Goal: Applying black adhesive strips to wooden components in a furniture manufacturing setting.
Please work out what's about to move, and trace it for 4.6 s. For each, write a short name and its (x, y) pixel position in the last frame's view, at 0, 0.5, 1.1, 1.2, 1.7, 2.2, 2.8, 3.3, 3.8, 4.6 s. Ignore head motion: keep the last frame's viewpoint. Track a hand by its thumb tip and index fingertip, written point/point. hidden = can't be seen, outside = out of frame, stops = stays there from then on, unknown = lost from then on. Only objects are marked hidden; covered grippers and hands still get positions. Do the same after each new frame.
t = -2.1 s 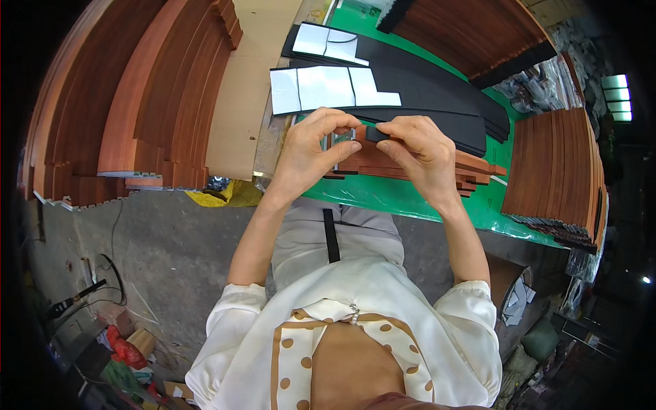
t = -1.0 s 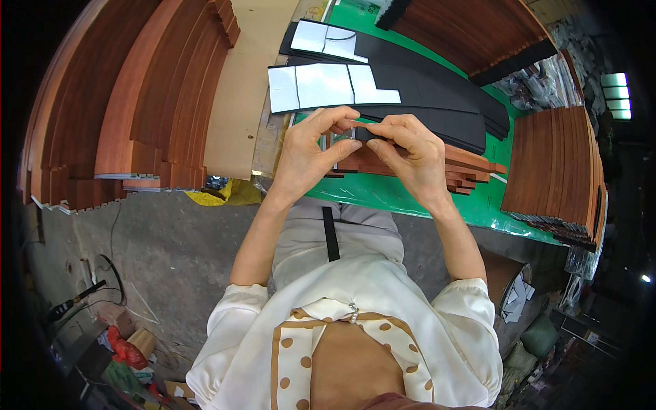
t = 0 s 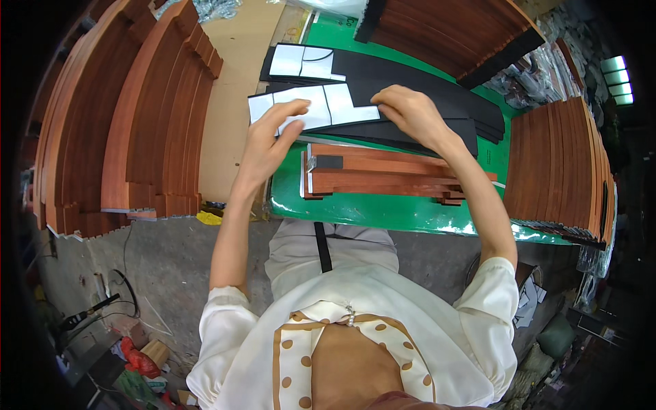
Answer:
small black adhesive strip: (329, 162) (329, 162) (329, 162) (329, 162) (340, 163) (311, 162) (313, 161) (323, 163) (312, 162) hidden
small black adhesive strip: hidden hidden (440, 147) (429, 176) (470, 205) (482, 175) (478, 174) (480, 175) hidden hidden
left hand: (302, 123)/(306, 108) (332, 132)/(338, 126) (391, 129)/(397, 115) (432, 182)/(426, 162) (466, 225)/(470, 189) (466, 180)/(470, 169) (468, 179)/(470, 167) (473, 180)/(477, 170) (469, 179)/(478, 172) (304, 167)/(303, 160)
right hand: (382, 106)/(375, 97) (365, 109)/(366, 106) (443, 138)/(442, 142) (440, 180)/(444, 177) (475, 211)/(482, 199) (488, 180)/(490, 172) (484, 179)/(486, 169) (484, 181)/(484, 173) (482, 167)/(489, 160) (495, 178)/(494, 170)

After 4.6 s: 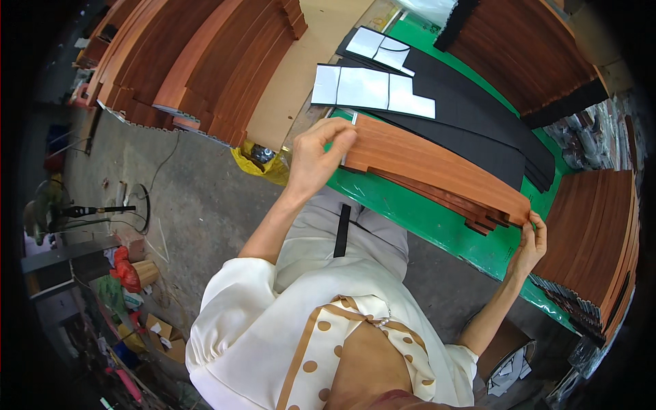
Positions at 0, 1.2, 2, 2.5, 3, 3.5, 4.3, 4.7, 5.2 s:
tapered wooden piece: (439, 166) (430, 153) stops
tapered wooden piece: (195, 49) (364, 54) (433, 166) (424, 169) (424, 169) (424, 169) (446, 171) (447, 172) (446, 164)
small black adhesive strip: hidden hidden hidden hidden hidden (435, 73) (363, 136) (363, 136) (370, 137)
left hand: (348, 135)/(350, 129) (295, 113)/(297, 74) (369, 122)/(380, 135) (398, 92)/(396, 80) (404, 93)/(399, 81) (385, 72)/(388, 63) (360, 151)/(363, 130) stops
right hand: (529, 222)/(531, 215) (479, 166)/(484, 151) (456, 184)/(463, 162) (422, 76)/(422, 74) (411, 77)/(413, 77) (439, 70)/(434, 68) (380, 147)/(372, 129) (378, 147)/(368, 128) (389, 157)/(394, 130)

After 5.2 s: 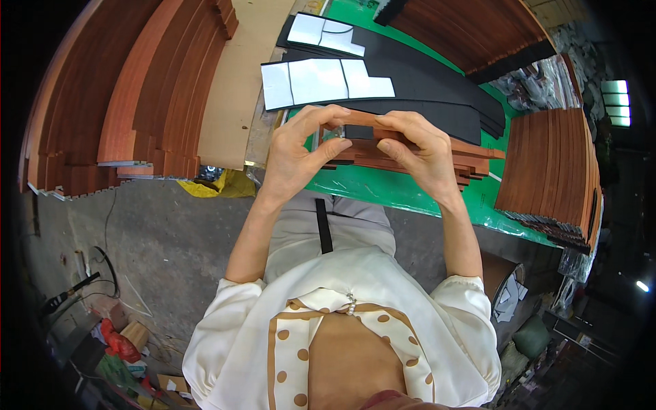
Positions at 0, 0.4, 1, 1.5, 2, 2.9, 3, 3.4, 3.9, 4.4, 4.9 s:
tapered wooden piece: (422, 138) (427, 142) (411, 156) (402, 164) (402, 164) (391, 137) stops
small black adhesive strip: (358, 131) (359, 132) (351, 139) (346, 147) (346, 147) (306, 131) stops
small black adhesive strip: hidden hidden hidden hidden (395, 56) (502, 154) (498, 153) (488, 149) stops
black adhesive sheet with white backing: (385, 88) (385, 88) (385, 88) (387, 91) (392, 91) (399, 87) stops
left hand: (349, 145)/(346, 122) (337, 140)/(346, 127) (327, 154)/(351, 135) (340, 97)/(351, 89) (335, 103)/(343, 98) (481, 156)/(482, 142) stops
right hand: (378, 147)/(379, 119) (366, 143)/(369, 123) (378, 129)/(374, 110) (383, 81)/(382, 79) (402, 59)/(400, 65) (504, 161)/(506, 151) (501, 161)/(503, 152) (494, 159)/(496, 148) stops

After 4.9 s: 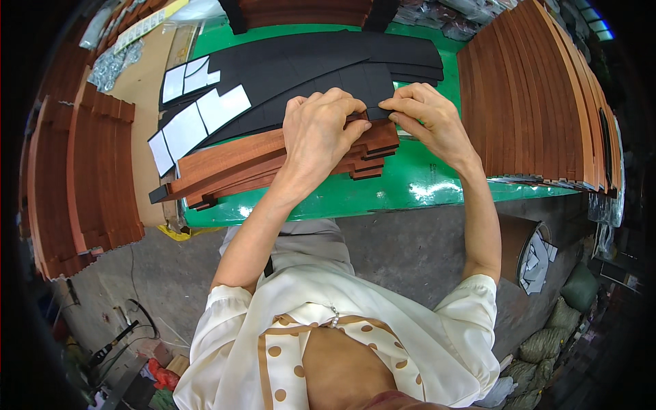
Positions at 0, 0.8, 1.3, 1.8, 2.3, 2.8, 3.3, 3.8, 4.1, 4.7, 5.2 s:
tapered wooden piece: (273, 147) (272, 146) (274, 145) (274, 148) (274, 147) (273, 119) (282, 119) (286, 114) (288, 114) stops
stack of wooden pieces: (282, 173) (282, 173) (282, 173) (282, 173) (282, 173) (276, 157) (287, 150) (284, 148) stops
small black adhesive strip: (158, 194) (158, 194) (158, 195) (157, 197) (160, 195) (182, 161) (180, 131) (192, 128) (198, 127) (195, 126) (196, 148)
small black adhesive strip: (378, 113) (376, 112) (384, 111) (384, 113) (387, 112) (375, 116) (364, 119) (366, 111) (373, 118) (371, 117) (385, 135)
left hand: (366, 125)/(356, 112) (365, 124)/(362, 108) (367, 125)/(366, 111) (368, 125)/(367, 113) (365, 127)/(374, 118) (353, 148)/(363, 142) (256, 132)/(261, 109) (212, 98)/(212, 87) (175, 115)/(190, 127) (181, 118)/(192, 133) (173, 143)/(181, 131)
right hand: (394, 118)/(387, 105) (393, 119)/(386, 104) (403, 117)/(397, 101) (402, 116)/(398, 103) (392, 112)/(395, 93) (386, 110)/(384, 100) (377, 120)/(376, 111) (376, 109)/(381, 104) (390, 103)/(387, 114) (382, 105)/(385, 126) (402, 114)/(396, 119)

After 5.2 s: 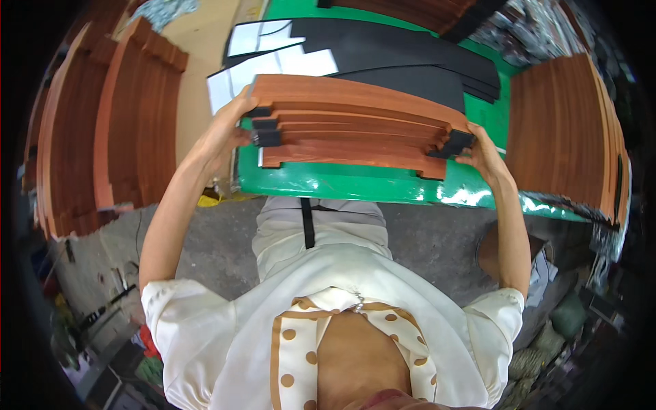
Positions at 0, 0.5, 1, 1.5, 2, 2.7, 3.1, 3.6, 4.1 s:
tapered wooden piece: (361, 96) (357, 127) (352, 129) (358, 136) (366, 105) (365, 118) (363, 127) (360, 131) (356, 123)
stack of wooden pieces: (355, 126) (354, 145) (352, 142) (357, 144) (364, 140) (363, 155) (362, 156) (357, 162) (351, 155)
left hand: (251, 99)/(248, 91) (247, 138)/(241, 114) (245, 139)/(241, 117) (250, 124)/(263, 126) (268, 166)/(252, 107) (259, 166)/(252, 121) (237, 163)/(258, 116) (229, 153)/(254, 117) (231, 147)/(248, 116)
right hand: (468, 122)/(457, 124) (460, 127)/(446, 129) (466, 138)/(452, 134) (469, 142)/(449, 141) (484, 154)/(466, 133) (474, 157)/(459, 132) (481, 168)/(463, 137) (476, 168)/(462, 149) (470, 155)/(454, 134)

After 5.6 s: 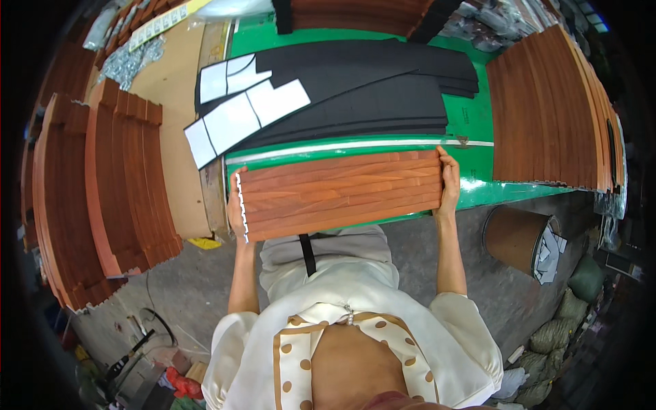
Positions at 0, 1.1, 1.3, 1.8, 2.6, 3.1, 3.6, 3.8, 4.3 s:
tapered wooden piece: (338, 162) (342, 195) (350, 185) (351, 182) (336, 183) (342, 172) (340, 171) (342, 171) (343, 184)
stack of wooden pieces: (341, 194) (342, 198) (349, 188) (351, 185) (337, 189) (342, 179) (339, 179) (342, 176) (343, 185)
left hand: (226, 191)/(237, 167) (221, 160)/(249, 166) (210, 155)/(242, 160) (232, 182)/(236, 153) (227, 200)/(232, 183) (234, 185)/(237, 171) (230, 190)/(236, 174) (232, 189)/(237, 177) (237, 201)/(243, 187)
right hand: (449, 162)/(438, 154) (456, 158)/(434, 164) (459, 178)/(433, 168) (450, 188)/(432, 173) (448, 160)/(428, 150) (454, 153)/(436, 145) (450, 150)/(431, 143) (463, 136)/(450, 131) (473, 78)/(476, 75)

